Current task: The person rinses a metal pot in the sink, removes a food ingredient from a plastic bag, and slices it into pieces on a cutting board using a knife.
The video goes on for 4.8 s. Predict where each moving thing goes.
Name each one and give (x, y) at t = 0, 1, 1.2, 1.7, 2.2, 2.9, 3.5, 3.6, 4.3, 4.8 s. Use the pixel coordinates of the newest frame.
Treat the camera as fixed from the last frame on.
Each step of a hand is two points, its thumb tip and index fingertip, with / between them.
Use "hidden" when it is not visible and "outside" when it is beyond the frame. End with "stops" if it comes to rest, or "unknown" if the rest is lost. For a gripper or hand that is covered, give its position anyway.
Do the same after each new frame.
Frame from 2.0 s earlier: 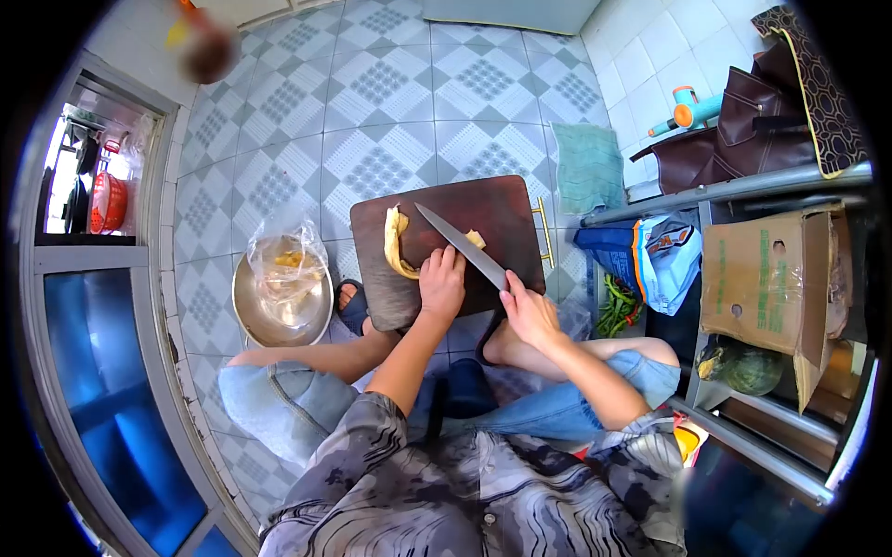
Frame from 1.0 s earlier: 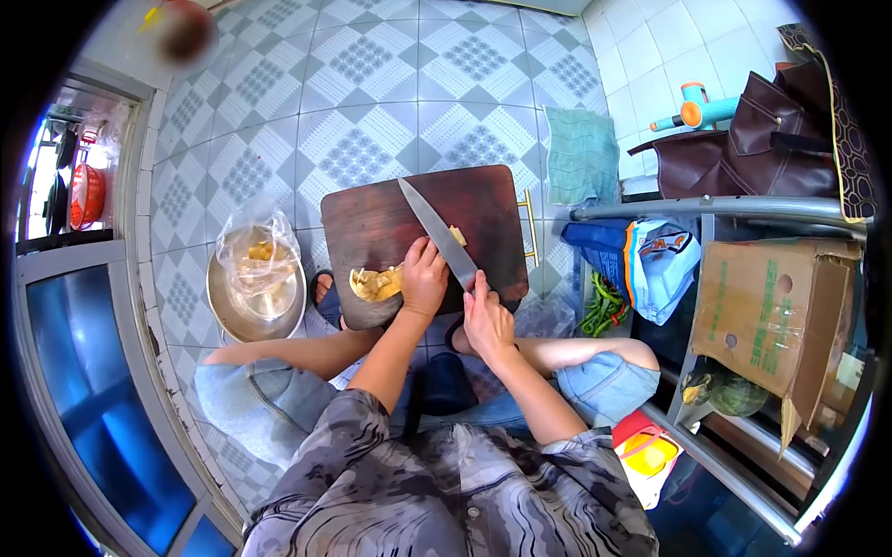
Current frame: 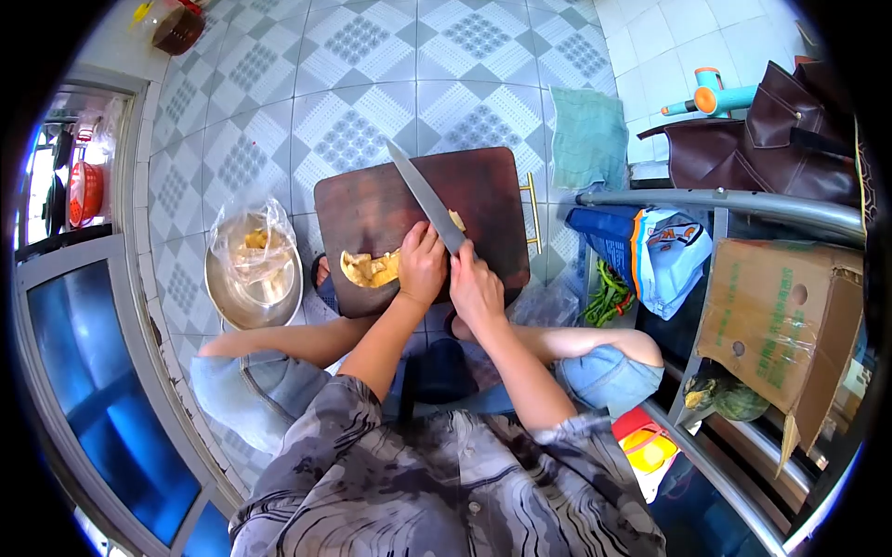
large kitchen knife: (429, 203) (431, 199) (432, 199) (430, 193) (434, 192) (418, 215) (426, 220) (416, 210) (400, 190) (434, 215)
long yellowish strip of food: (392, 263) (391, 264) (392, 265) (393, 264) (393, 266) (372, 276) stops
left hand: (444, 248)/(447, 229) (444, 249)/(447, 227) (444, 245)/(448, 226) (445, 243)/(448, 222) (447, 241)/(450, 222) (420, 248)/(420, 227) (422, 244)/(421, 224) stops
right hand: (456, 263)/(470, 247) (457, 260)/(472, 243) (457, 260)/(474, 244) (455, 253)/(473, 236) (452, 246)/(471, 233) (439, 269)/(455, 253) (447, 275)/(464, 258) (438, 263)/(457, 246) (428, 240)/(442, 227) (465, 263)/(471, 251)

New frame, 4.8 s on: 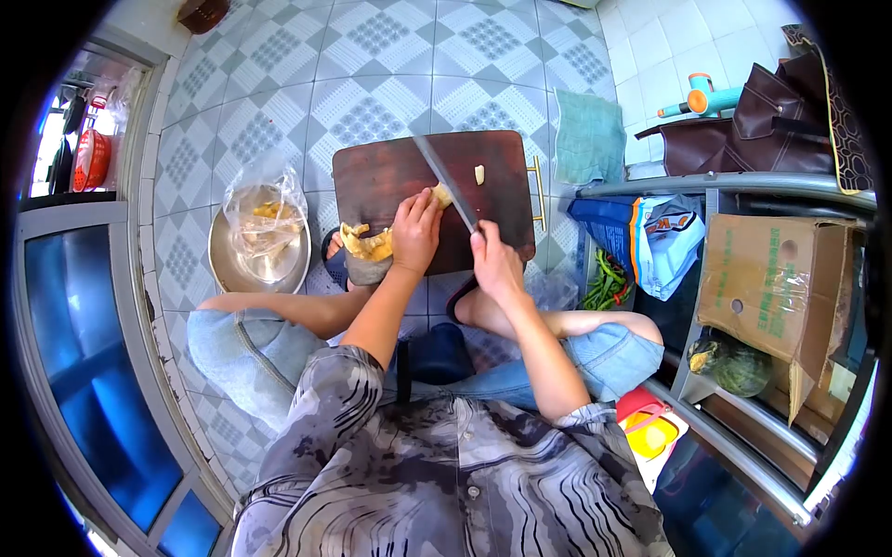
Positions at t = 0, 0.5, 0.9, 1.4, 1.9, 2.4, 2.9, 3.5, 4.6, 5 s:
large kitchen knife: (450, 188) (434, 198) (428, 191) (439, 200) (442, 201) (445, 202) (447, 203) (450, 205) (449, 201) (434, 176)
right hand: (477, 234)/(482, 225) (461, 253)/(475, 236) (454, 242)/(468, 224) (458, 257)/(475, 240) (458, 261)/(475, 244) (459, 261)/(477, 244) (460, 260)/(478, 244) (468, 261)/(483, 248) (465, 254)/(484, 242) (451, 224)/(470, 213)

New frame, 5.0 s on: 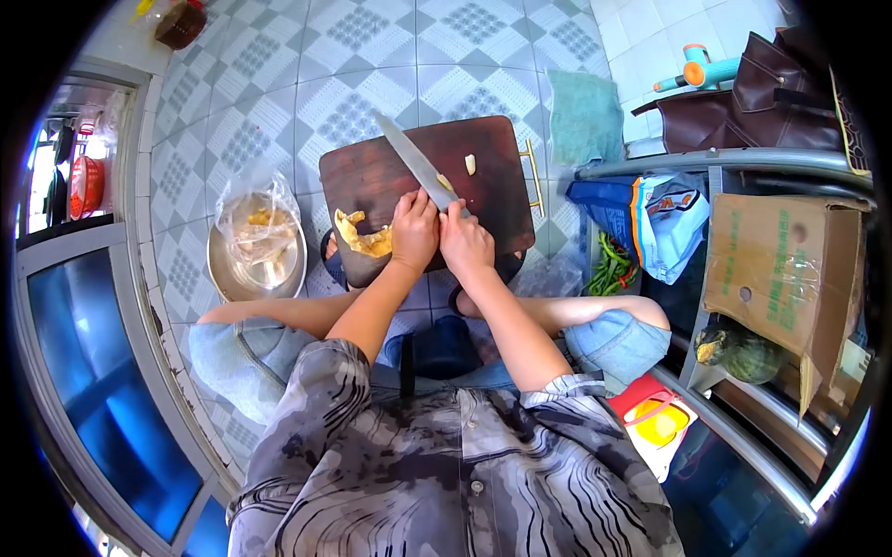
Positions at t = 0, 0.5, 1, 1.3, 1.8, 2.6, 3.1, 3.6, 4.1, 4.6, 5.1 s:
large kitchen knife: (422, 170) (437, 184) (444, 193) (415, 158) (468, 174) (438, 199) (426, 182) (415, 169) (413, 163) (422, 169) (440, 189)
right hand: (443, 218)/(463, 204) (457, 237)/(476, 224) (465, 248)/(483, 235) (440, 209)/(458, 197) (482, 215)/(485, 217) (467, 254)/(482, 239) (452, 237)/(467, 224) (444, 222)/(460, 211) (440, 213)/(457, 204) (446, 220)/(462, 211) (462, 241)/(478, 229)

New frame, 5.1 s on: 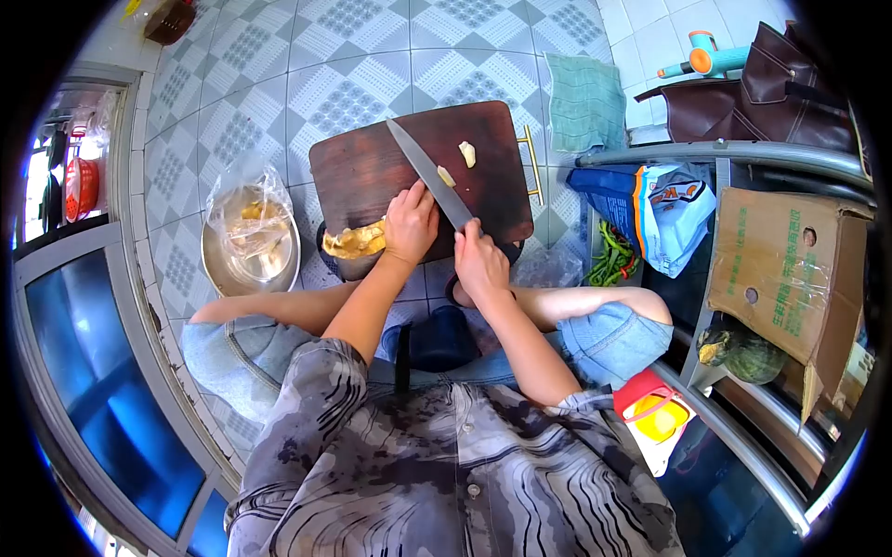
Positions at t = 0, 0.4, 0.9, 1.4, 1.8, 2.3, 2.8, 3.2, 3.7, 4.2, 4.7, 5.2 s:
large kitchen knife: (433, 178) (431, 174) (414, 158) (415, 154) (440, 181) (445, 185) (415, 153) (430, 174) (422, 180) (434, 188) (423, 173) (409, 156)
right hand: (457, 232)/(474, 219) (455, 230)/(473, 216) (444, 209)/(462, 195) (444, 206)/(463, 193) (461, 236)/(480, 223) (464, 241)/(484, 226) (447, 203)/(462, 194) (464, 224)/(474, 223) (450, 234)/(467, 223) (456, 244)/(473, 233) (447, 227)/(464, 216) (439, 213)/(455, 203)

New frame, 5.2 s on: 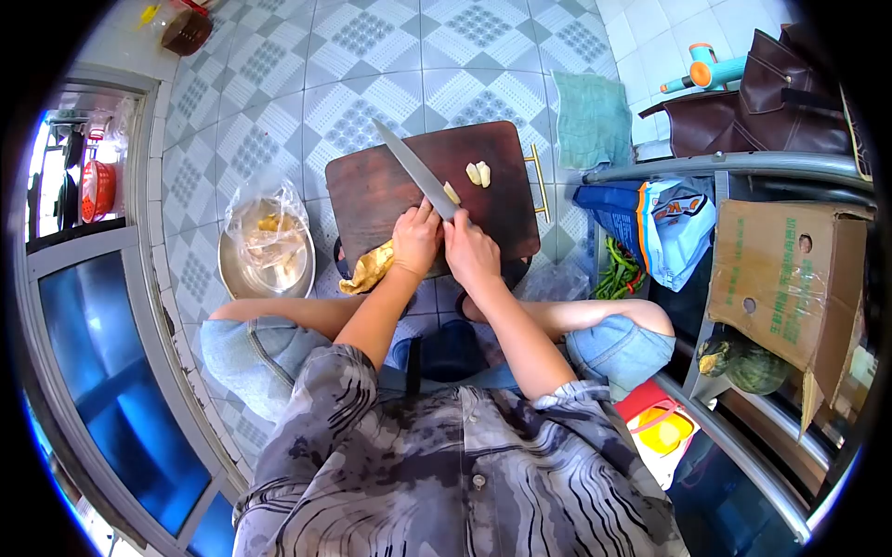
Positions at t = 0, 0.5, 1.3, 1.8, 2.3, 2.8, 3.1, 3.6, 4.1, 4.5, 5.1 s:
large kitchen knife: (421, 174) (415, 166) (442, 193) (425, 175) (424, 169) (443, 192) (431, 178) (478, 181) (513, 161) (435, 200) (428, 191)
long yellowish strip of food: (386, 253) (385, 253) (385, 254) (387, 254) (387, 254) (386, 255) (387, 257) (389, 255) (382, 234) (392, 248) (388, 252)
right hand: (449, 229)/(464, 220) (442, 215)/(457, 212) (463, 250)/(481, 239) (451, 225)/(470, 213) (449, 223)/(466, 214) (461, 243)/(480, 233) (454, 230)/(472, 219) (495, 224)/(499, 231) (541, 220)/(536, 237) (461, 251)/(470, 252) (450, 241)/(464, 239)

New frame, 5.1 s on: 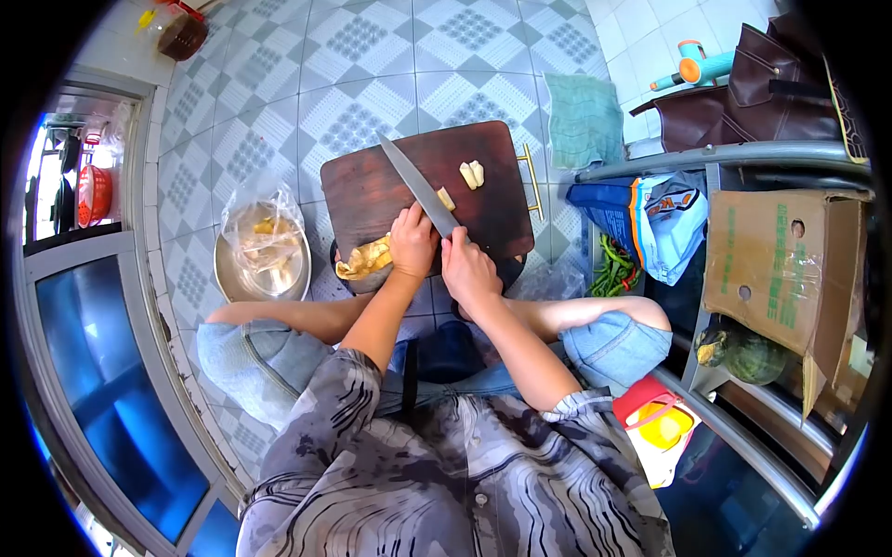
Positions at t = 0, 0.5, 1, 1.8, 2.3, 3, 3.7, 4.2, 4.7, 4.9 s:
large kitchen knife: (422, 191) (429, 194) (434, 198) (428, 186) (441, 201) (434, 191) (461, 164) (538, 152) (557, 137) (551, 127)
long yellowish strip of food: (383, 252) (382, 249) (382, 251) (382, 250) (381, 250) (379, 252) (378, 254) (380, 223) (387, 227) (387, 228)
left hand: (434, 227)/(433, 214) (434, 223)/(434, 208) (435, 223)/(435, 207) (435, 224)/(436, 208) (435, 219)/(434, 201) (436, 218)/(435, 200) (434, 225)/(434, 204) (454, 182)/(443, 187) (459, 168)/(453, 163) (455, 172)/(453, 169)
right hand: (445, 240)/(459, 238) (455, 250)/(470, 245) (453, 251)/(470, 242) (448, 237)/(466, 226) (460, 254)/(479, 242) (454, 243)/(474, 232) (482, 214)/(489, 217) (569, 198)/(567, 205) (581, 185)/(573, 190) (582, 189)/(577, 189)

